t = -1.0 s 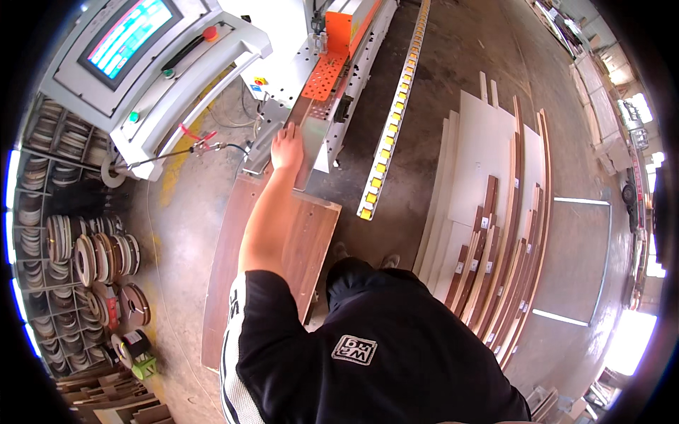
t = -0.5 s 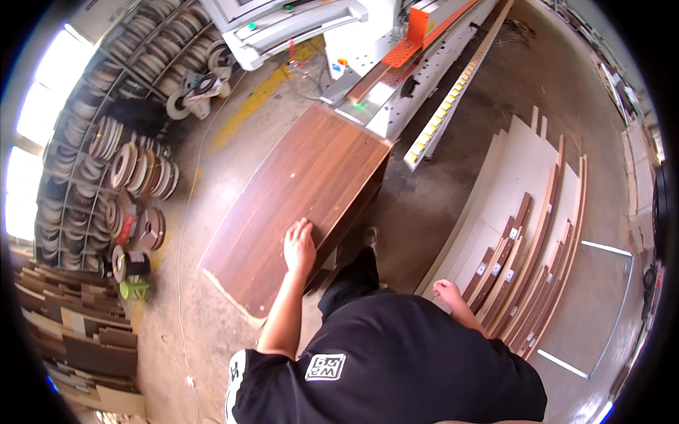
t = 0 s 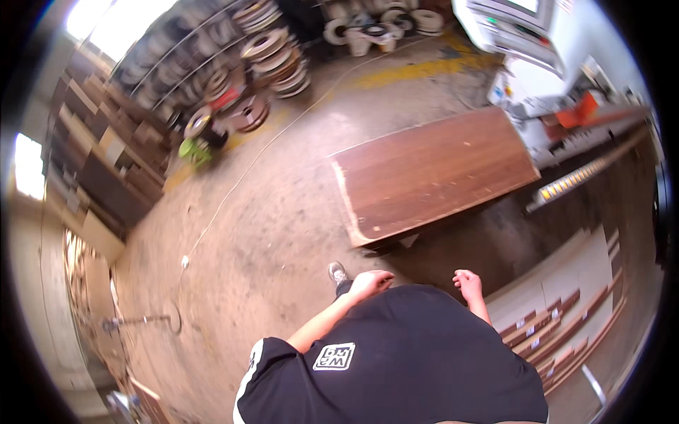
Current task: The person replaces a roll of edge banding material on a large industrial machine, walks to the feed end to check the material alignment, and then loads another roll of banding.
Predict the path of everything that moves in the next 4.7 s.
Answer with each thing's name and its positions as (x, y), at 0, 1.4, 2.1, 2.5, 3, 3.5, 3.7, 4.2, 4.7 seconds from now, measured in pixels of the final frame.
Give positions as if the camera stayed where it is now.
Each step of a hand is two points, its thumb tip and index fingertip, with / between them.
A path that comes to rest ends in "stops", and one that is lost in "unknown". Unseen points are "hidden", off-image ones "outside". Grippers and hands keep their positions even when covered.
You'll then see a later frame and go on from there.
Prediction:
left hand: (390, 282)/(390, 277) (246, 196)/(249, 200) (286, 77)/(288, 79) (336, 47)/(337, 50) (373, 30)/(371, 34) (420, 7)/(420, 9) (433, 5)/(433, 7) (455, 7)/(454, 8) (508, 4)/(508, 7)
right hand: (459, 272)/(455, 272) (310, 122)/(314, 124) (366, 101)/(366, 105) (390, 83)/(391, 88) (431, 48)/(430, 51) (440, 43)/(441, 49) (460, 34)/(460, 39) (499, 3)/(500, 5) (517, 1)/(517, 3)

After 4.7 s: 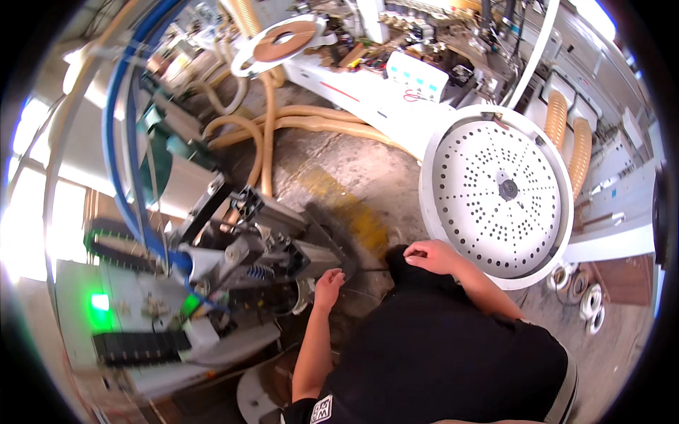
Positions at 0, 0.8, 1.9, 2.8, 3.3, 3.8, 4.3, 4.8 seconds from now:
brown edge banding roll: (284, 40) (284, 40) (285, 42) (388, 50) (505, 154) (516, 177) (512, 167) (508, 166)
left hand: (341, 274)/(342, 272) (298, 151)/(301, 153) (254, 59)/(258, 63) (347, 44)/(351, 52) (488, 111)/(485, 116) (492, 140)/(493, 144) (420, 115)/(421, 118) (399, 109)/(401, 107)
right hand: (410, 261)/(408, 256) (357, 111)/(357, 114) (323, 37)/(325, 44) (420, 85)/(418, 91) (501, 246)/(486, 253) (510, 233)/(506, 243) (459, 162)/(494, 179) (457, 165)/(494, 184)

